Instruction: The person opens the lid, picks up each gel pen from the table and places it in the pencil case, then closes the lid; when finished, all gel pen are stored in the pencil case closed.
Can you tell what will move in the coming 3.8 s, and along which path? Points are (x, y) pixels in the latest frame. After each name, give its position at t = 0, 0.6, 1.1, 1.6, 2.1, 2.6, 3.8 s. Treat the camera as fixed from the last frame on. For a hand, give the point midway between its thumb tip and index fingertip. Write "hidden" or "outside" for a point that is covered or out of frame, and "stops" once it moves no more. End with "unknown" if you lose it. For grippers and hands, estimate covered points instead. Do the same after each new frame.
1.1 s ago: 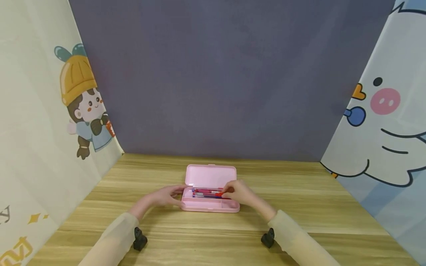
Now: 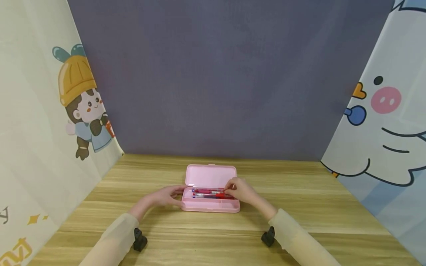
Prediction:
pink plastic pencil case: (211, 192) (211, 192) (211, 191) (211, 193) (210, 198) (219, 198) (232, 191)
right hand: (226, 193) (233, 174) (236, 171) (240, 174) (233, 195) (240, 195) (253, 190)

